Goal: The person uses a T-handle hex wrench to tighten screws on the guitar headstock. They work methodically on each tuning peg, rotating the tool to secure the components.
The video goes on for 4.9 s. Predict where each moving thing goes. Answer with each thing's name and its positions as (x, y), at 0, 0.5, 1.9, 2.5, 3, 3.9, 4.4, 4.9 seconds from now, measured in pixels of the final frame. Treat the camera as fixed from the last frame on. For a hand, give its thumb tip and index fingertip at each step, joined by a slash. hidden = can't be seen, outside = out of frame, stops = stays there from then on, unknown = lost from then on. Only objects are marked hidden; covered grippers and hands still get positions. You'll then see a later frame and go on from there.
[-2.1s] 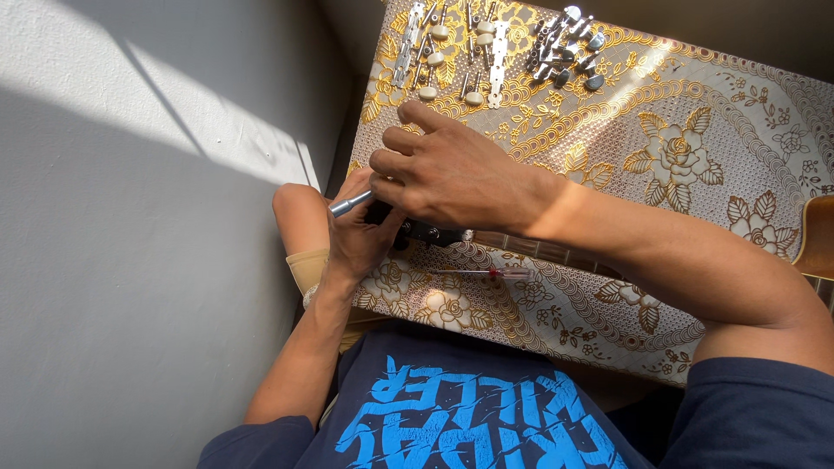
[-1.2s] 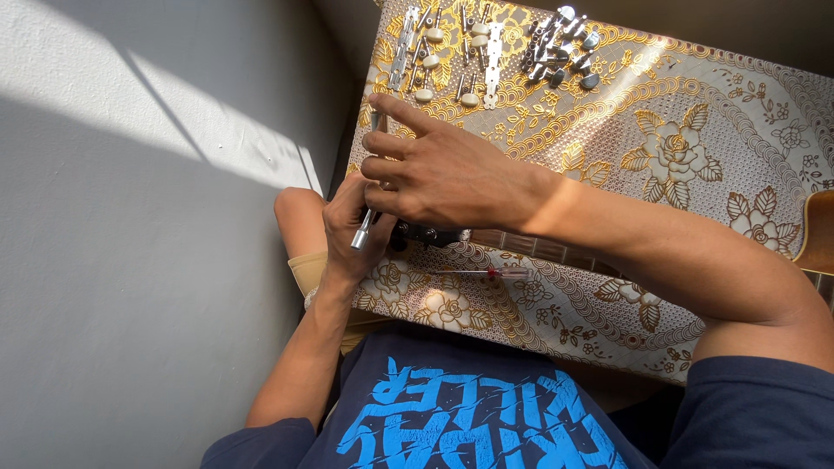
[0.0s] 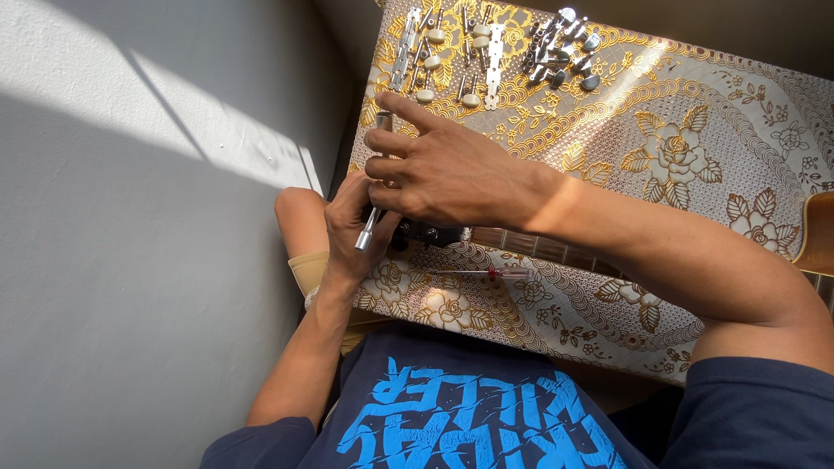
left hand: (400, 199)/(390, 201) (405, 194)/(385, 206) (405, 194)/(392, 217) (399, 195)/(394, 190) (402, 196)/(394, 182) (387, 200)/(383, 206) (389, 201)/(386, 201) (390, 199)/(394, 200)

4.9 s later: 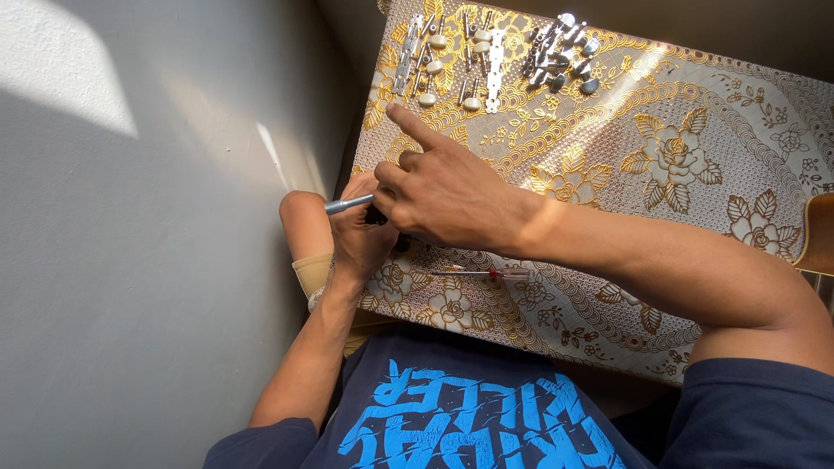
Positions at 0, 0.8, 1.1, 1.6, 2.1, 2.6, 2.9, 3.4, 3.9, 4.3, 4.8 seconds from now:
left hand: (393, 199)/(397, 199) (396, 202)/(387, 210) (397, 193)/(396, 200) (404, 198)/(398, 187) (408, 194)/(395, 180) (405, 197)/(398, 188) (395, 197)/(396, 193) (403, 199)/(398, 187) (395, 192)/(401, 198) (397, 191)/(405, 193) (408, 183)/(409, 194)
right hand: (384, 195)/(398, 195) (390, 190)/(392, 184) (386, 190)/(396, 187) (391, 192)/(387, 182) (394, 180)/(380, 173) (387, 172)/(394, 170) (388, 173)/(402, 181) (389, 184)/(391, 176) (397, 193)/(392, 182) (401, 195)/(383, 182) (399, 178)/(411, 181)

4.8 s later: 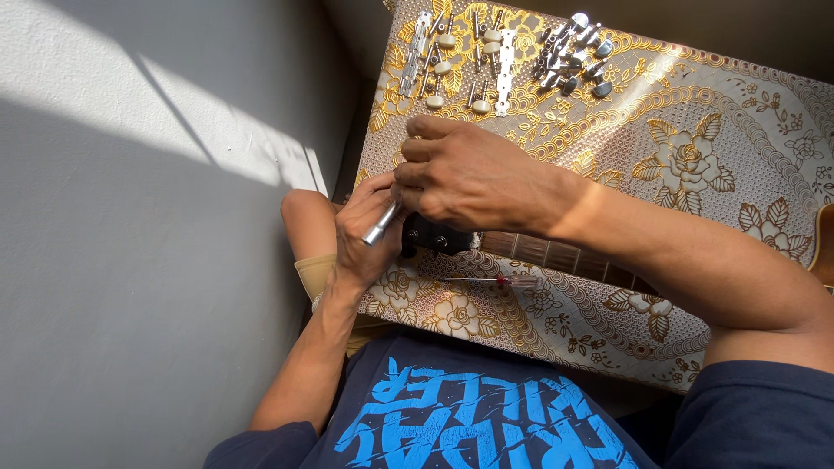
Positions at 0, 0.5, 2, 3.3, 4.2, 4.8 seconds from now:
right hand: (407, 190)/(418, 193) (405, 201)/(397, 181) (402, 203)/(410, 201) (402, 203)/(411, 199) (401, 203)/(401, 197) (398, 195)/(397, 189)

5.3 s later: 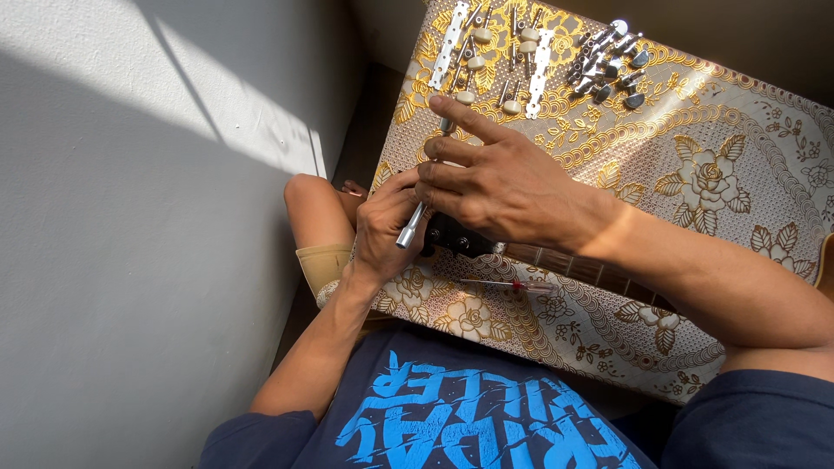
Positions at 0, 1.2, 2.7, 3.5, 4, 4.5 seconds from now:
chrome three-way socket wrench: (430, 193) (434, 184) (398, 188) (399, 182) (399, 174) (403, 175)
left hand: (429, 195)/(432, 209) (419, 200)/(424, 168) (412, 194)/(419, 200) (422, 191)/(416, 187) (413, 191)/(413, 190) (417, 190)/(417, 183)
right hand: (431, 197)/(432, 186) (421, 191)/(426, 183) (404, 191)/(409, 207) (407, 193)/(414, 187) (407, 193)/(409, 185) (401, 193)/(409, 181)

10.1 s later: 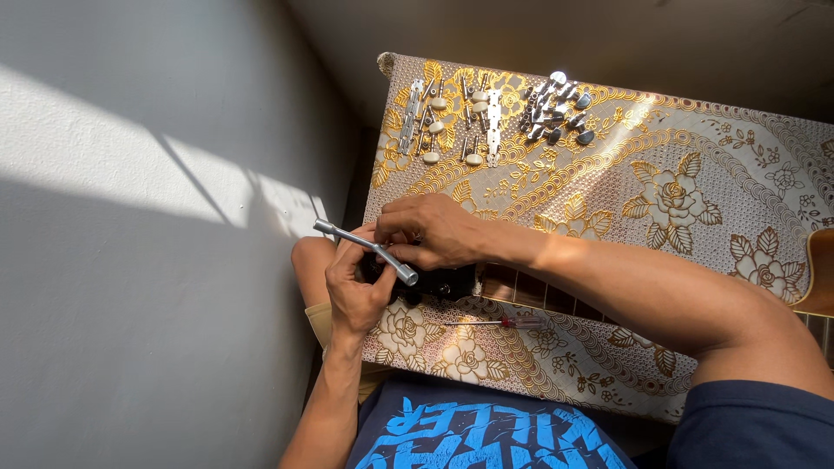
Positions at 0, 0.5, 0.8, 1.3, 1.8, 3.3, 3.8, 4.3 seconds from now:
chrome three-way socket wrench: (375, 248) (377, 242) (375, 246) (386, 241) (389, 218) (378, 228) stops
left hand: (399, 253)/(390, 252) (396, 251)/(386, 250) (395, 250)/(390, 248) (399, 248)/(398, 245) (400, 230)/(397, 228) (396, 240)/(389, 235) (397, 240)/(389, 237) (400, 244)/(389, 242)
right hand: (380, 254)/(388, 246) (380, 252)/(387, 243) (378, 255)/(389, 245) (381, 252)/(395, 242) (385, 233)/(399, 223) (382, 238)/(390, 231) stops

